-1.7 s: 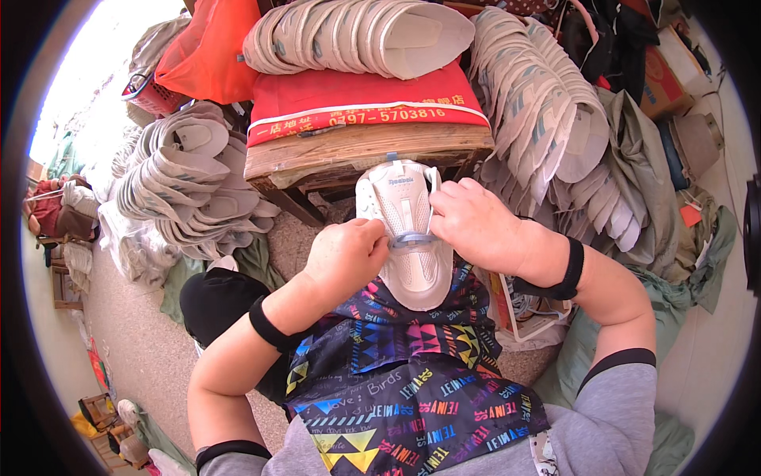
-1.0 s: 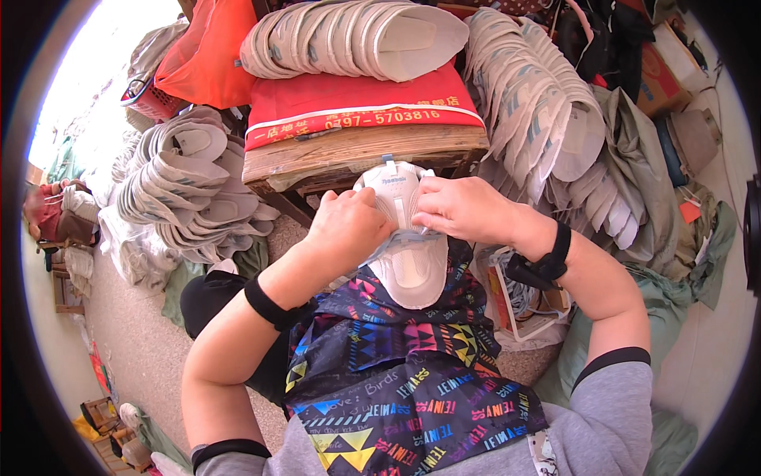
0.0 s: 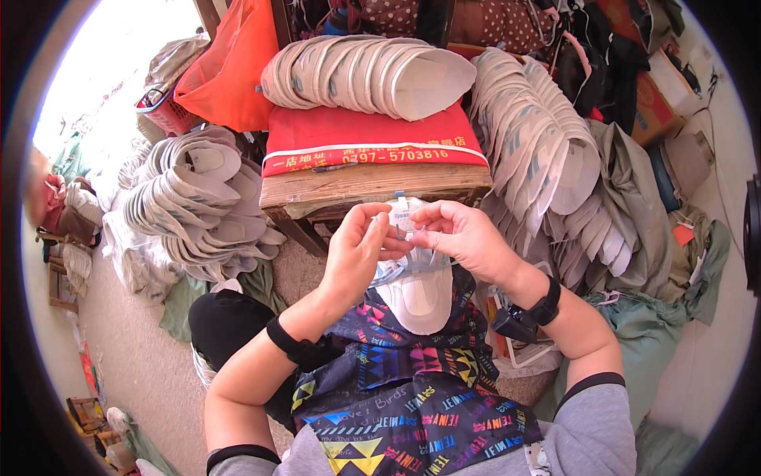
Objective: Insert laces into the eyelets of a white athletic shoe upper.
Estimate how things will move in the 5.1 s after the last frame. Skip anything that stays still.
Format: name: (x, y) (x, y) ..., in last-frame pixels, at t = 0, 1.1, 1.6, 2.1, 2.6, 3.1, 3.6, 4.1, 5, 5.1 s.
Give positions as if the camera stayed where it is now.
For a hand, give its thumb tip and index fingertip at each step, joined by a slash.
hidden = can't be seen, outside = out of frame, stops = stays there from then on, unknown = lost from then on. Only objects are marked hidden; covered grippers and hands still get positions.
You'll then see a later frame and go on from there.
light blue shoelace: (410, 263) (504, 201) (406, 268) (406, 265) (406, 266) (407, 264) (408, 253) (393, 256) (413, 261) (411, 259)
left hand: (382, 212)/(391, 212) (436, 276)/(459, 277) (357, 201)/(369, 244) (383, 278)/(371, 266) (371, 259)/(377, 266) (345, 253)/(359, 260) (338, 56)/(306, 144) (251, 114)/(288, 111) (116, 245)/(118, 238) (147, 233)/(146, 225)

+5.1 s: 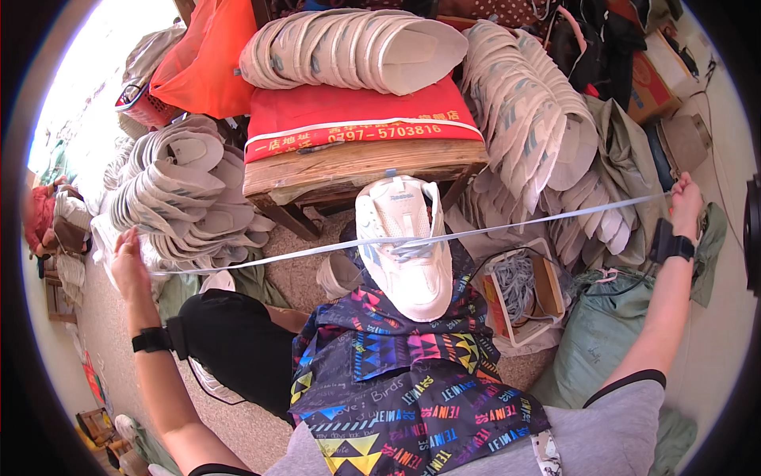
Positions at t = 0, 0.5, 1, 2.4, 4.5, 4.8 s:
light blue shoelace: (405, 244) (406, 243) (408, 248) (404, 249) (420, 255) (422, 243)
left hand: (127, 238)/(125, 230) (355, 226)/(366, 232) (371, 247)/(375, 259) (372, 253)/(372, 233) (421, 161)/(425, 230) (413, 159)/(421, 224)
right hand: (679, 167)/(677, 162) (453, 220)/(446, 217) (444, 239)/(444, 239) (430, 238)/(432, 228) (438, 273)/(444, 261) (432, 227)/(429, 222)

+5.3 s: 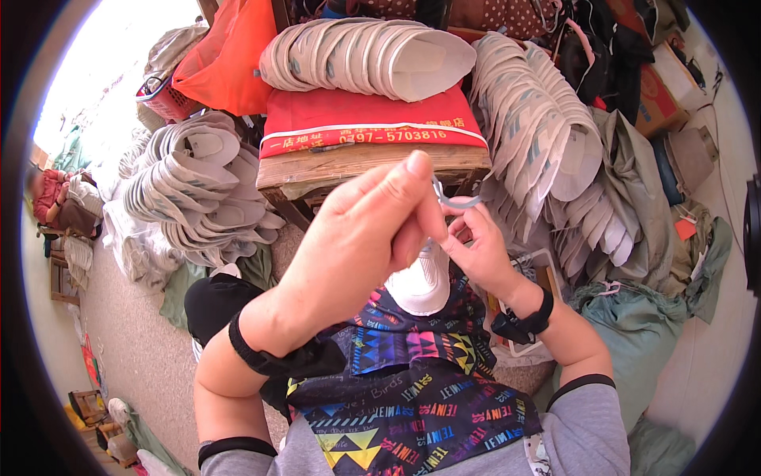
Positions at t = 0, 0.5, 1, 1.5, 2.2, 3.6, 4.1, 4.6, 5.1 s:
light blue shoelace: (447, 208) (438, 204) (393, 250) (409, 227) (415, 234) (411, 236) (414, 235) (415, 234) (411, 239)
left hand: (412, 158)/(416, 233) (421, 131)/(456, 155) (413, 129)/(446, 153) (243, 117)/(259, 115) (389, 248)/(386, 243) (384, 225)/(381, 218) (282, 232)/(280, 230) (124, 203)/(131, 183) (135, 231)/(131, 219)
right hand: (440, 236)/(439, 225) (390, 244)/(393, 221) (394, 224)/(400, 213) (469, 162)/(462, 184) (564, 120)/(559, 124) (444, 225)/(448, 221) (600, 122)/(590, 123) (664, 150)/(660, 144) (459, 220)/(453, 223)

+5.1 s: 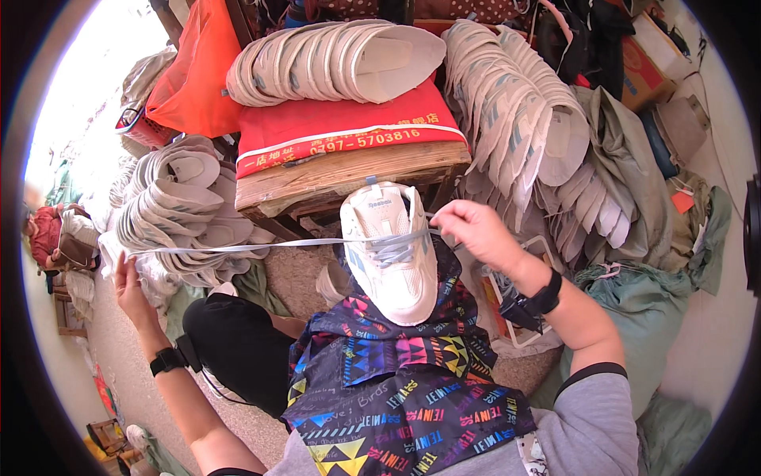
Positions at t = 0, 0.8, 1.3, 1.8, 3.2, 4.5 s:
light blue shoelace: (394, 244) (389, 248) (393, 250) (392, 249) (382, 256) (395, 248)
left hand: (127, 265)/(122, 253) (280, 233)/(280, 210) (354, 246)/(358, 249) (357, 252)/(361, 253) (357, 253)/(358, 242) (379, 231)/(374, 231)
right hand: (439, 220)/(434, 223) (418, 230)/(424, 226) (423, 235)/(420, 224) (400, 224)/(400, 217) (379, 227)/(369, 205) (406, 230)/(410, 224)

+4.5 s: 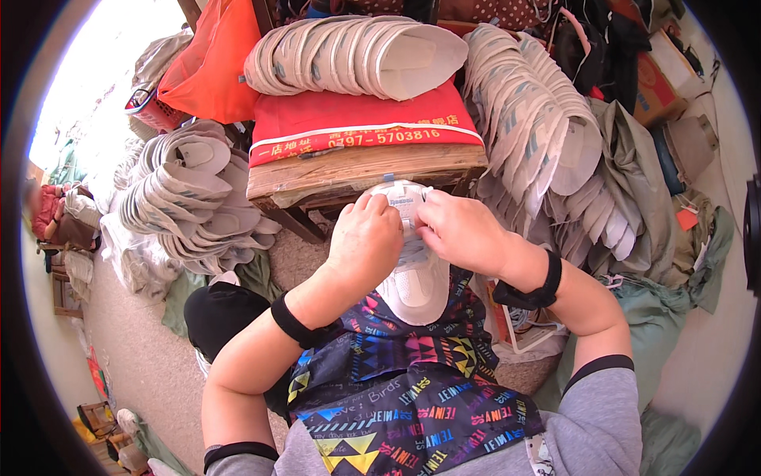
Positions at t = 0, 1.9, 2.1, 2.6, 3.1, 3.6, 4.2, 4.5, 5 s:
left hand: (395, 228)/(390, 228) (377, 257)/(377, 242) (362, 236)/(357, 234) (382, 244)/(372, 251) (378, 228)/(375, 218) (274, 214)/(271, 212) (383, 235)/(377, 229) (392, 238)/(385, 233) (382, 243)/(382, 230)
right hand: (422, 230)/(426, 223) (426, 223)/(427, 210) (428, 229)/(433, 219) (507, 202)/(515, 200) (426, 247)/(428, 237) (439, 233)/(438, 225) (418, 220)/(420, 212) (420, 214)/(407, 217) (428, 228)/(419, 210)

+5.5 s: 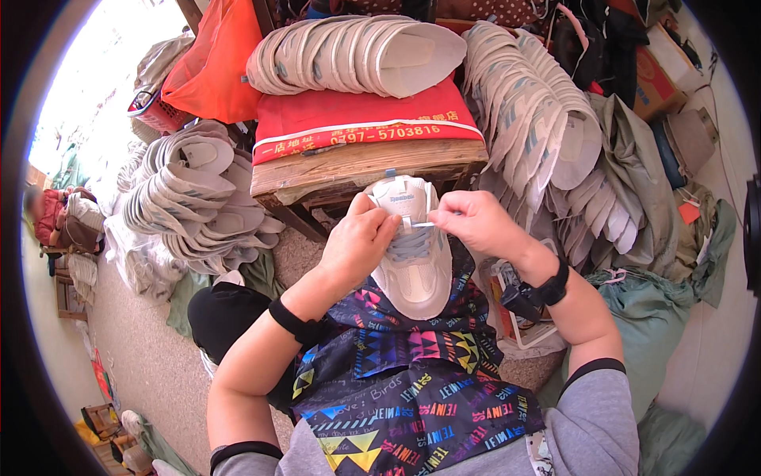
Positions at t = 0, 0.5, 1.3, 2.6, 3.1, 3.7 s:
left hand: (394, 222)/(387, 226) (391, 234)/(386, 228) (386, 234)/(384, 225) (389, 234)/(388, 229) (393, 228)/(382, 229) (378, 233)/(370, 233)
right hand: (431, 219)/(442, 227) (458, 189)/(455, 172) (422, 224)/(423, 214) (420, 233)/(410, 221) (425, 237)/(435, 238) (425, 219)/(423, 206)

